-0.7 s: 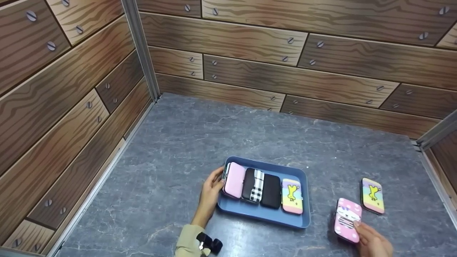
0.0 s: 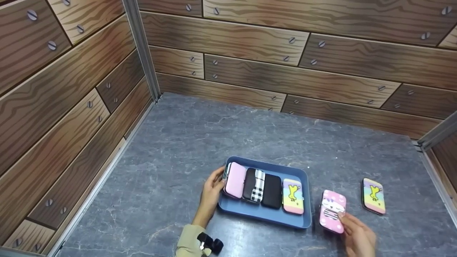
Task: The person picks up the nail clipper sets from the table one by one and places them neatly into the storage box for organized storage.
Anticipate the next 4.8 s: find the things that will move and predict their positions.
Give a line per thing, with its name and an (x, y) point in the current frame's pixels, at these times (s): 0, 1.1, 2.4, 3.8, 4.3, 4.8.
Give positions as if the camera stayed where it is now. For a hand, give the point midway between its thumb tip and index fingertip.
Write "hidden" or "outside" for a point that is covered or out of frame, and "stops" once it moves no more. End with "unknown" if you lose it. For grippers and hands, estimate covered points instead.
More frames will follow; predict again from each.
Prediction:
pink cartoon cat nail clipper case: (333, 211) (312, 196) (291, 188) (275, 187) stops
right hand: (343, 212) (325, 200) (301, 191) (286, 189) stops

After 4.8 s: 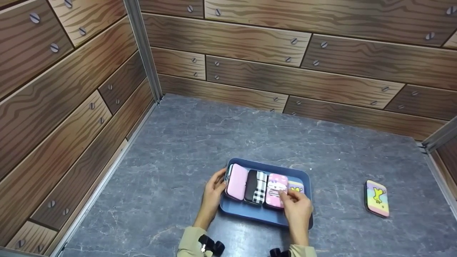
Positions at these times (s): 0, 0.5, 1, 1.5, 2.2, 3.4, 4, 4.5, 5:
right hand: (288, 193) (289, 192) (289, 193) (289, 193) (289, 193) (312, 194) (325, 198) (332, 199) (341, 200)

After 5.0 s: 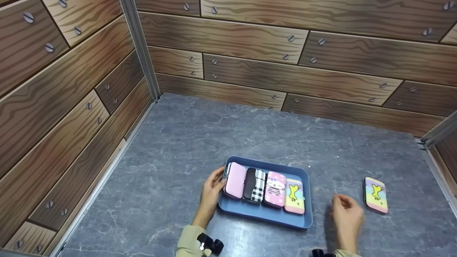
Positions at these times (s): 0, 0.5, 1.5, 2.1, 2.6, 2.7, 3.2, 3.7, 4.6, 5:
right hand: (339, 197) (347, 200) (372, 201) (381, 200) stops

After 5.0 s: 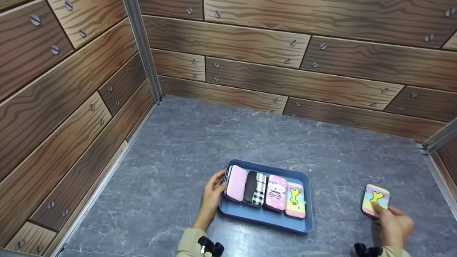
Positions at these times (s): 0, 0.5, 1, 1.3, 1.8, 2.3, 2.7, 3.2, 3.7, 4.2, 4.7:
rainbow giraffe nail clipper case: (376, 201) (373, 205) (371, 208) (368, 210) (360, 208) (347, 206) (340, 205) (334, 204) (327, 201) (322, 198) (317, 197)
right hand: (382, 207) (382, 208) (380, 210) (377, 212) (368, 212) (356, 209) (350, 209) (343, 207) (336, 204) (332, 202) (328, 201)

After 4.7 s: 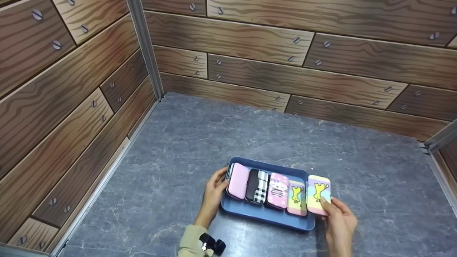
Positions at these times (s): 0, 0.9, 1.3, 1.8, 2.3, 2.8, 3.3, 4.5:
rainbow giraffe nail clipper case: (318, 195) (313, 196) (311, 196) (309, 196) (307, 196) (305, 196) (299, 194) (300, 196)
right hand: (329, 199) (322, 199) (321, 199) (320, 199) (319, 198) (317, 197) (311, 196) (314, 199)

